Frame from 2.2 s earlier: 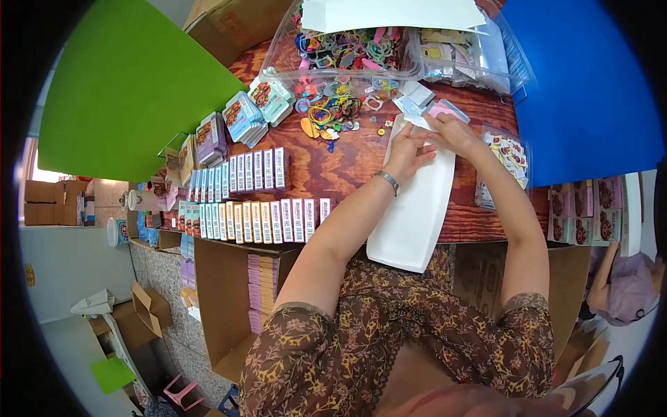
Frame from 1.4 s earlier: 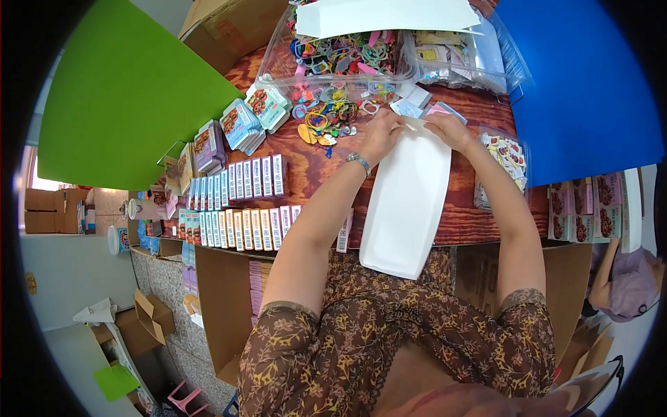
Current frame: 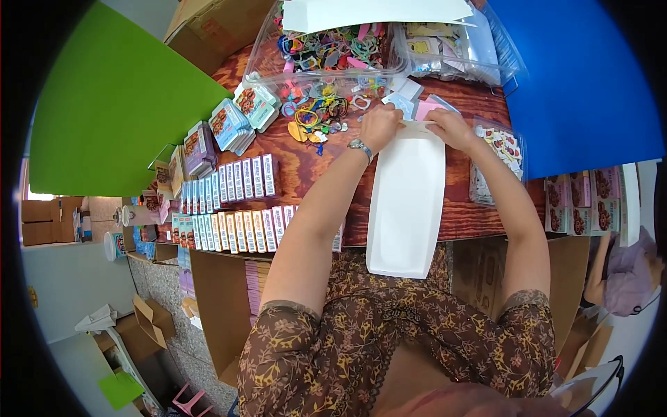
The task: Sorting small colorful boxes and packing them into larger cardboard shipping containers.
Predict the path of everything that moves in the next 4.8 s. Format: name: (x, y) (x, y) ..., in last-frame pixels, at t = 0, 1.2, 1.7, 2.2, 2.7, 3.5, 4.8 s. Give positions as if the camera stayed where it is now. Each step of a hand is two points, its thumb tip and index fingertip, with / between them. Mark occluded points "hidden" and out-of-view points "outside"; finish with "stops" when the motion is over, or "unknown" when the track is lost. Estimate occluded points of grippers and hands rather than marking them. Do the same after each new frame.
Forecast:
white cardboard tray: (406, 200) (411, 202) (410, 198) (412, 194) (379, 195) stops
row of pink boxes: (285, 222) (285, 222) (285, 222) (285, 222) (285, 222) (314, 222) (352, 151)
left hand: (400, 127)/(397, 121) (394, 125)/(395, 119) (388, 121)/(390, 117) (346, 141)/(347, 132) (266, 252)/(259, 244) (304, 244)/(278, 219) (362, 197)/(328, 171)
right hand: (428, 129)/(425, 121) (429, 129)/(423, 122) (415, 119)/(415, 115) (380, 118)/(358, 112) (360, 211)/(344, 186) (343, 219)/(345, 191) (373, 135)/(369, 116)

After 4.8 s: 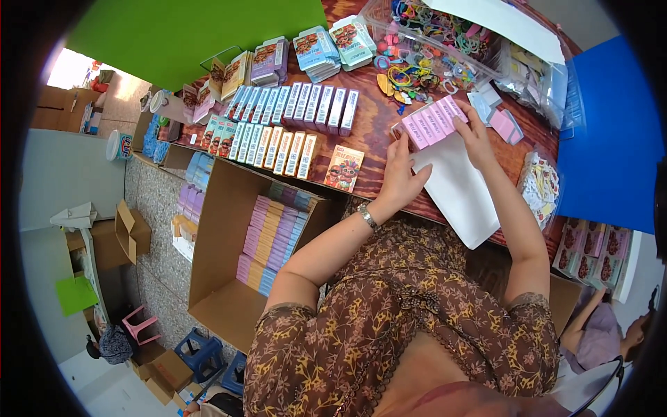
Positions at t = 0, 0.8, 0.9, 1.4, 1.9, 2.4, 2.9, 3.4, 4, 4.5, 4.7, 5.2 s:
row of yellow boxes: (290, 152) (293, 152) (294, 151) (302, 151) (313, 157) (354, 164) (385, 171) (471, 161) (456, 149) stops
left hand: (429, 167)/(405, 131) (287, 159)/(274, 150) (287, 158)/(273, 149) (286, 159)/(277, 149) (296, 155)/(290, 138) (341, 187)/(313, 161) (367, 204)/(343, 170) (448, 210)/(436, 161) (431, 191)/(432, 159) (434, 185)/(440, 163) (443, 182)/(444, 158) (378, 149)/(366, 125)
right hand: (457, 118)/(456, 101) (363, 173)/(368, 155) (360, 172)/(365, 155) (347, 164)/(347, 149) (330, 166)/(332, 146) (381, 179)/(385, 148) (411, 187)/(423, 151) (493, 167)/(494, 148) (477, 154)/(487, 130) (452, 172)/(482, 133) (455, 171)/(487, 132) (476, 165)/(496, 135)

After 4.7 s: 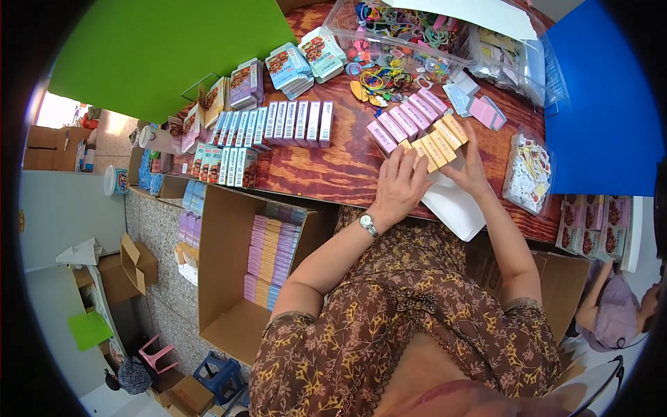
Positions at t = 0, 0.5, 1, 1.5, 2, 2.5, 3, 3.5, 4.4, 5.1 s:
row of mint green boxes: (223, 166) (223, 166) (239, 161) (250, 179) (304, 196) (482, 197) (453, 175) stops
row of purple boxes: (298, 122) (298, 122) (298, 122) (298, 122) (298, 122) (298, 122) (298, 122) (298, 122) (307, 119) (312, 134)
single blue box: hidden hidden hidden hidden (275, 176) (275, 176) (275, 176) (277, 172) (252, 175) (252, 175)
left hand: (426, 181)/(422, 157) (353, 159)/(336, 138) (201, 155)/(203, 164) (225, 181)/(217, 174) (290, 234)/(261, 204) (443, 253)/(453, 207) (413, 225)/(408, 189) (295, 184)/(261, 164) (296, 122)/(279, 111) (292, 151)/(272, 129)
right hand: (438, 167)/(464, 122) (457, 158)/(472, 124) (265, 174)/(271, 155) (266, 183)/(268, 159) (346, 217)/(342, 171) (507, 197)/(509, 178) (486, 170)/(490, 149) (353, 187)/(344, 163) (345, 156)/(365, 126) (348, 156)/(361, 124)

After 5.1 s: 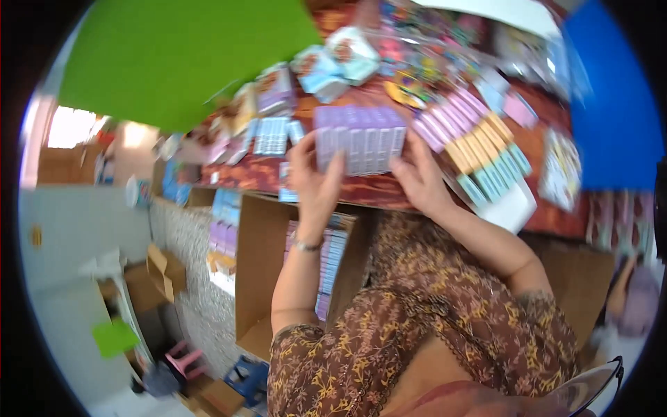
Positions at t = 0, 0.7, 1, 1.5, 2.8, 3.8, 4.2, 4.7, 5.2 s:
white cardboard tray: (500, 203) (500, 203) (500, 203) (484, 182) (430, 159) stops
row of purple boxes: (360, 140) (526, 204) (512, 195) (512, 197) (464, 172) stops
single blue box: (288, 182) (288, 182) (288, 182) (288, 182) (288, 182) (312, 178) (311, 188) (333, 216) (348, 162)
left hand: (337, 157)/(313, 136) (492, 245)/(509, 225) (478, 240)/(495, 215) (476, 234)/(470, 228) (370, 203)/(363, 190) (324, 190)/(296, 162) (312, 191)/(293, 172) (337, 211)/(322, 190) (308, 177)/(300, 165)
right hand: (394, 160)/(404, 126) (546, 204)/(546, 187) (528, 193)/(531, 176) (533, 194)/(541, 174) (476, 120)/(465, 91) (360, 214)/(347, 202) (376, 256)/(363, 249) (355, 223)/(331, 200) (355, 171)/(354, 154)

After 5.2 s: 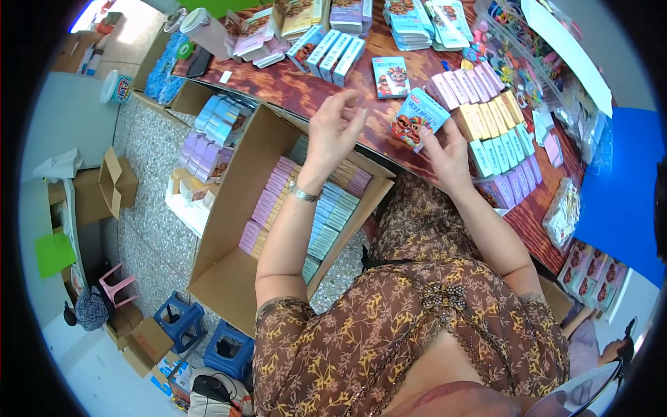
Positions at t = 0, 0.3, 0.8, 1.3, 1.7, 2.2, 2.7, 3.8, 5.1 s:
white cardboard tray: (486, 156) (486, 156) (486, 156) (486, 156) (486, 156) (486, 156) (486, 156) (474, 152) (459, 137)
row of pink boxes: (466, 85) (466, 85) (466, 85) (466, 85) (466, 85) (466, 85) (466, 85) (466, 85) (449, 71)
row of yellow boxes: (489, 116) (489, 116) (489, 116) (489, 116) (489, 116) (489, 116) (489, 116) (489, 116) (474, 102)
row of mint green boxes: (502, 150) (502, 150) (502, 150) (502, 150) (502, 150) (502, 150) (502, 150) (502, 150) (488, 133)
row of purple boxes: (513, 182) (513, 182) (513, 182) (513, 182) (513, 182) (513, 182) (513, 182) (510, 175) (493, 163)
row of blue boxes: (327, 54) (327, 54) (327, 54) (343, 59) (381, 78) (557, 237) (538, 218) (546, 221) (546, 221)
single blue box: (419, 119) (418, 132) (405, 110) (372, 70) (415, 86) hidden hidden hidden hidden
single blue box: (391, 77) (388, 72) (380, 57) (362, 62) (409, 83) hidden hidden hidden hidden
left hand: (367, 113)/(362, 97) (404, 98)/(401, 75) (379, 82)/(379, 63) (310, 39)/(295, 35) (339, 83)/(330, 76) (517, 260)/(525, 222) (505, 243)/(506, 211) (461, 216)/(468, 206) (482, 199)/(451, 146)
right hand: (421, 131)/(424, 114) (422, 140)/(432, 115) (406, 108)/(411, 97) (375, 70)/(384, 65) (400, 103)/(416, 80) (570, 243)/(567, 221) (545, 216)/(547, 203) (492, 205)/(493, 186) (507, 156)/(519, 136)

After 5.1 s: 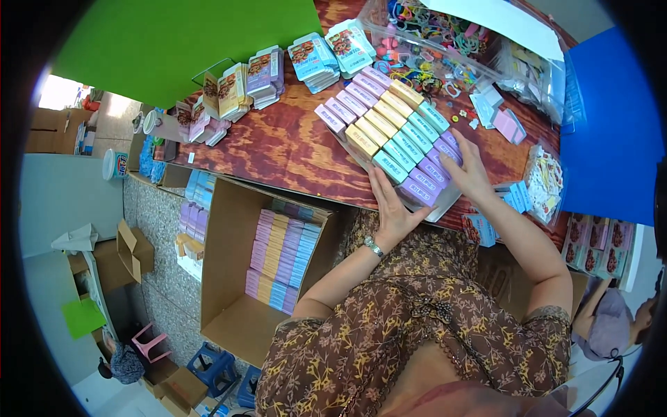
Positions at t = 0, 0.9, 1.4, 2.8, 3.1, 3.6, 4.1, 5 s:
row of pink boxes: (352, 99) (344, 95) (337, 95) stops
row of yellow boxes: (384, 119) (369, 116) (361, 115) stops
row of mint green boxes: (412, 142) (397, 139) (389, 135) stops
row of purple boxes: (434, 168) (424, 164) (401, 188) stops
row of blue boxes: (500, 208) (500, 208) (503, 208) (508, 164) (512, 154) (486, 174) (477, 176) (443, 165)
left hand: (432, 207)/(375, 169) (416, 215)/(366, 172) (475, 251)/(505, 234) (484, 243)/(501, 215) (465, 168)/(469, 142) (451, 169)/(464, 149) (446, 164)/(454, 146) (426, 148)/(430, 135)
right hand: (443, 156)/(455, 129) (474, 148)/(474, 106) (508, 205)/(509, 176) (508, 170)/(518, 127) (512, 173)/(537, 134) (488, 194)/(503, 162) (476, 199)/(491, 159) (450, 188)/(441, 148)

